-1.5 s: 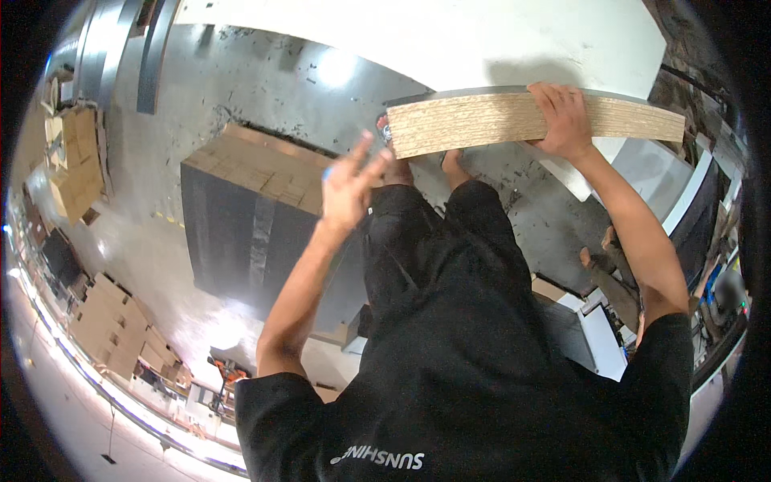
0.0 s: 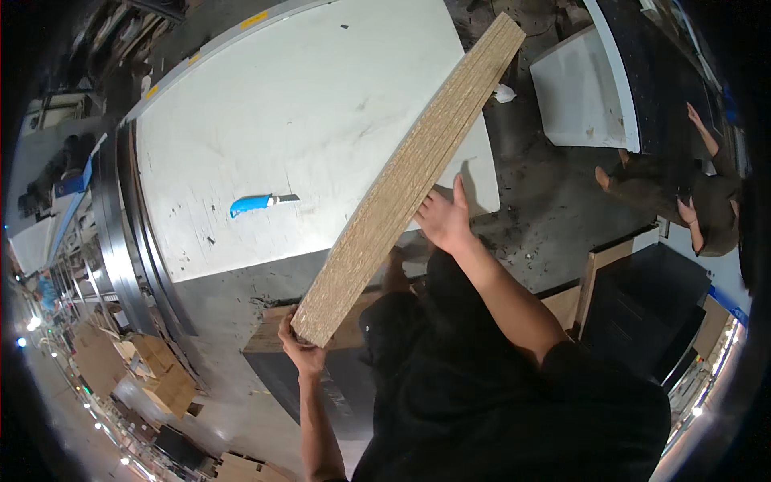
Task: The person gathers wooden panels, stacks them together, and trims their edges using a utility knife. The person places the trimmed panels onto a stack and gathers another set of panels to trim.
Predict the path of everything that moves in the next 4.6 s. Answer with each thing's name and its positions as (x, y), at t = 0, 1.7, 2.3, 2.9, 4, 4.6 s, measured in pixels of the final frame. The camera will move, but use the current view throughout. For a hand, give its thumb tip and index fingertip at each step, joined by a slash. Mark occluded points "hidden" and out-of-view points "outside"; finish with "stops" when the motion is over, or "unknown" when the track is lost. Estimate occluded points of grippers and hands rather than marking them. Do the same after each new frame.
stack of wooden panels: (404, 183) (385, 184) (371, 199) (383, 188) (390, 182) (388, 182)
blue utility knife: (261, 202) (261, 202) (261, 202) (266, 196) (294, 268) (337, 304)
left hand: (333, 330)/(290, 314) (332, 283)/(291, 265) (287, 316)/(287, 269) (265, 211)/(256, 203) (303, 285)/(299, 283) (343, 309)/(320, 298)
right hand: (462, 175)/(415, 179) (420, 109)/(459, 106) (422, 184)/(380, 146) (406, 192)/(367, 153) (387, 215)/(355, 185) (384, 212)/(353, 183)

